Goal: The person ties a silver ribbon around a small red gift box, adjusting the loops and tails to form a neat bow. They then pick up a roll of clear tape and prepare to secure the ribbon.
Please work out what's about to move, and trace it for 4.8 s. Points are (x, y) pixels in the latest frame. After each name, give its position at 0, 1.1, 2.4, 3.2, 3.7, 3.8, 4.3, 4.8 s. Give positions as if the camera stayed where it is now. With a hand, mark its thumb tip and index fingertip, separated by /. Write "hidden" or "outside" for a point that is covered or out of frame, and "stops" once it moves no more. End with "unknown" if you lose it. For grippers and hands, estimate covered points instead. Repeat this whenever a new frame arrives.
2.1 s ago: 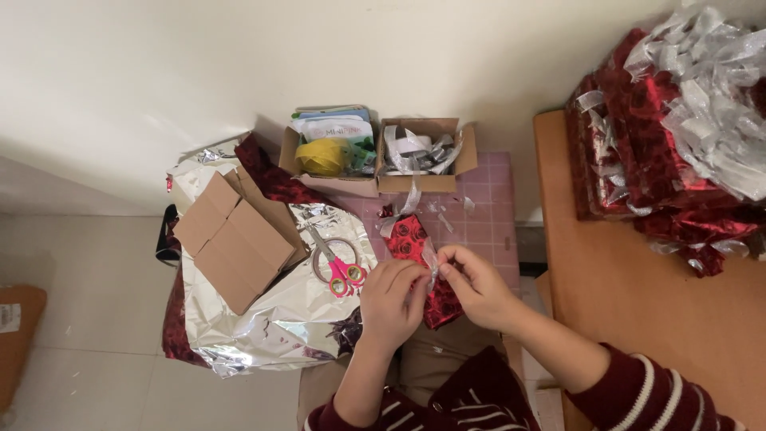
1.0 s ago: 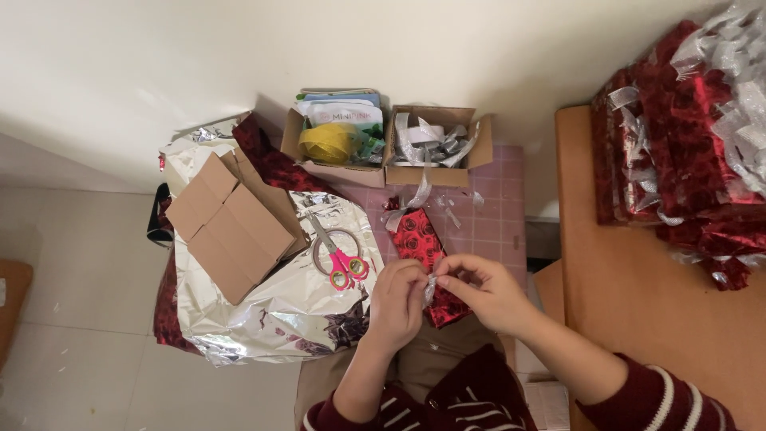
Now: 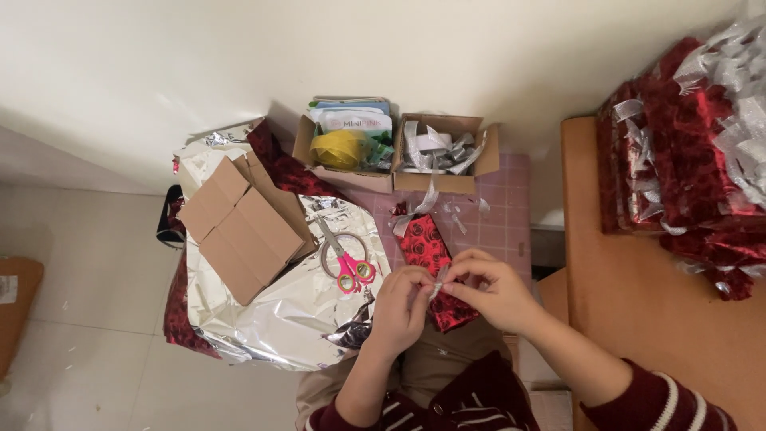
short silver ribbon strip: (437, 287) (449, 285) (439, 270) (437, 287) (438, 279) (439, 281) (435, 288) (440, 274)
left hand: (432, 283)/(430, 285) (436, 286)/(441, 285) (418, 278)/(427, 274) (421, 293)/(424, 306) (425, 281)/(402, 311) (427, 281)/(403, 310) (437, 287)/(422, 283) (429, 283)/(405, 278)
right hand: (446, 289)/(444, 283) (460, 281)/(451, 275) (465, 261)/(470, 251) (462, 263)/(464, 259) (460, 267)/(460, 261) (459, 267)/(460, 259) (442, 279)/(439, 277) (459, 260)/(451, 270)

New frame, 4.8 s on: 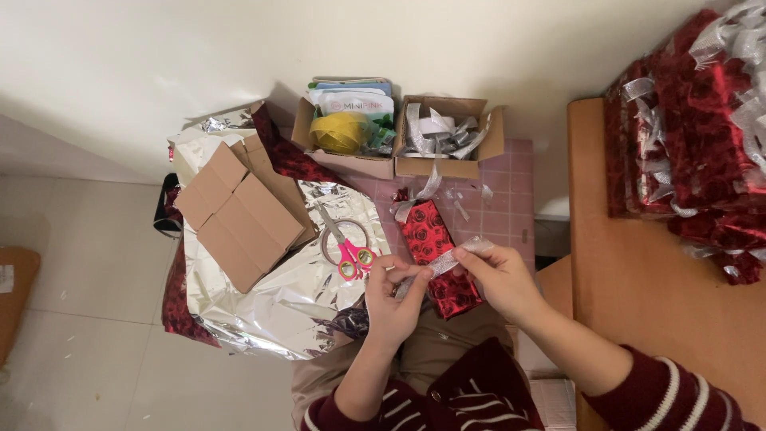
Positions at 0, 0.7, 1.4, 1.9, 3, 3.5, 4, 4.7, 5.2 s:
short silver ribbon strip: (440, 263) (448, 263) (434, 278) (435, 272) (433, 271) (438, 264) (454, 274) (442, 256) (463, 262)
left hand: (430, 272)/(405, 268) (443, 278)/(443, 273) (428, 269)/(430, 275) (427, 270)/(430, 279) (426, 270)/(429, 282) (428, 270)/(433, 273) (454, 287)/(439, 267) (419, 265)/(406, 250) (457, 285)/(441, 272)
right hand: (459, 250)/(452, 259) (438, 270)/(448, 276) (436, 283)/(434, 282) (435, 283)/(433, 284) (439, 283)/(432, 292) (448, 269)/(438, 275) (447, 259)/(448, 267) (453, 238)/(458, 255) (464, 232)/(470, 248)

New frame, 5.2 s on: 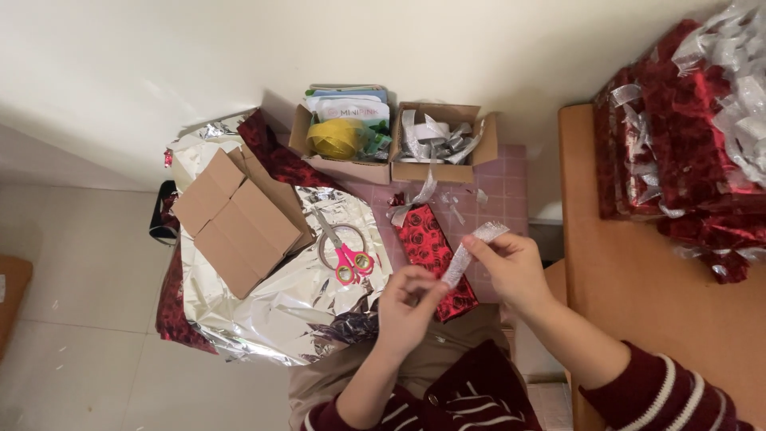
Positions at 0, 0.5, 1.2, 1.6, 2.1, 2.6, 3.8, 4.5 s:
short silver ribbon strip: (458, 263) (464, 266) (432, 272) (451, 254) (452, 253) (435, 272) stops
left hand: (453, 286)/(437, 274) (456, 296)/(439, 295) (405, 246)/(381, 253) (430, 279)/(405, 281) (456, 299)/(432, 265) (423, 277)/(428, 273) (437, 282)/(413, 272) (421, 273)/(391, 264)
right hand: (459, 234)/(465, 250) (465, 241)/(465, 247) (427, 277)/(429, 283) (459, 230)/(462, 241) (459, 242)/(464, 262) (439, 265)/(444, 256) (438, 271)/(437, 254) (433, 285)/(452, 236)

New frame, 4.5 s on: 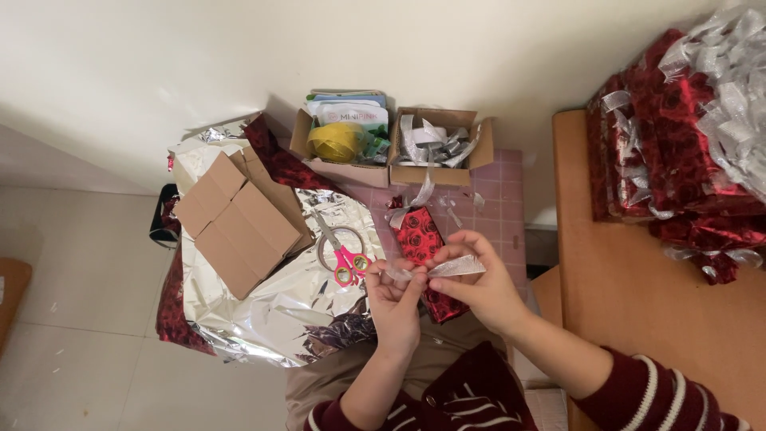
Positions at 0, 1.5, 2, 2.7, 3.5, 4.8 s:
left hand: (420, 276)/(390, 267) (425, 275)/(409, 278) (421, 275)/(408, 254) (419, 273)/(412, 266) (434, 288)/(429, 272) (423, 276)/(426, 273)
right hand: (431, 288)/(450, 240) (436, 273)/(435, 264) (429, 277)/(439, 240) (431, 275)/(433, 264) (438, 278)/(428, 276) (443, 275)/(432, 280)

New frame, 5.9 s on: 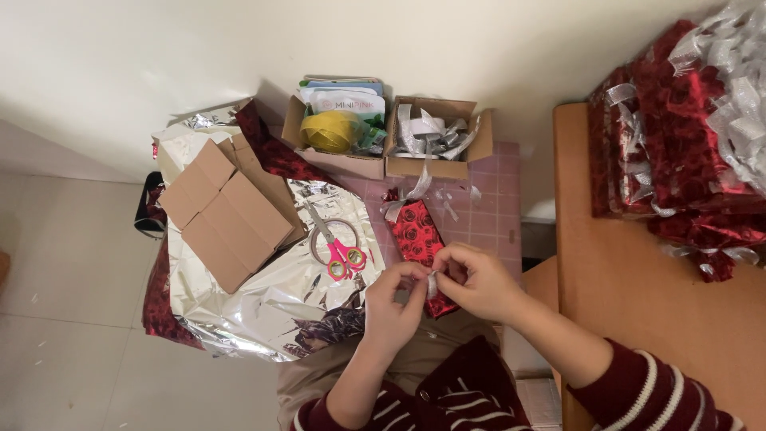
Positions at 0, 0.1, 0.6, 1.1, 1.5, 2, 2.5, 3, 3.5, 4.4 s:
short silver ribbon strip: (431, 281) (430, 282) (433, 284) (434, 282) (428, 279) (425, 281) (429, 275) (437, 270) (443, 267) (436, 258)
left hand: (427, 278)/(427, 277) (425, 279)/(418, 286) (431, 280)/(422, 278) (430, 279)/(418, 284) (428, 276)/(414, 284) (422, 280)/(414, 294) (428, 283)/(421, 293) (435, 286)/(440, 287) (431, 291)/(436, 292) (434, 275)/(432, 264)
right hand: (437, 278)/(436, 271) (436, 277)/(439, 273) (437, 282)/(434, 274) (438, 280)/(437, 274) (437, 275)/(433, 267) (434, 271)/(432, 259) (435, 273)/(449, 263) (438, 261)/(458, 255) (454, 243)/(479, 243) (436, 258)/(460, 254)

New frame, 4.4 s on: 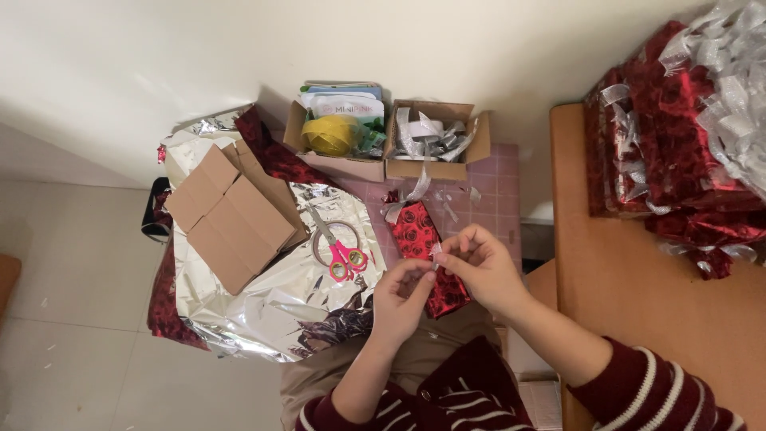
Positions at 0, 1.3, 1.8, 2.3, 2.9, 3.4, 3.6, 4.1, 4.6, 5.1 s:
short silver ribbon strip: (436, 257) (428, 266) (434, 277) (421, 277) (420, 280) (421, 275) (423, 276) (425, 278) stops
left hand: (435, 274)/(432, 263) (426, 267)/(430, 263) (429, 270)/(425, 257) (433, 276)/(430, 263) (440, 288)/(430, 266) (421, 280)/(425, 273) (423, 281)/(427, 272) (417, 272)/(420, 286) (425, 280)/(429, 275) (421, 277)/(422, 287)
right hand: (436, 257)/(460, 253) (434, 270)/(450, 258) (439, 274)/(447, 249) (439, 273)/(434, 268) (447, 271)/(444, 265) (446, 267)/(438, 261) (445, 267)/(437, 261) (441, 282)/(435, 272) (444, 276)/(433, 274) (442, 286)/(434, 281)

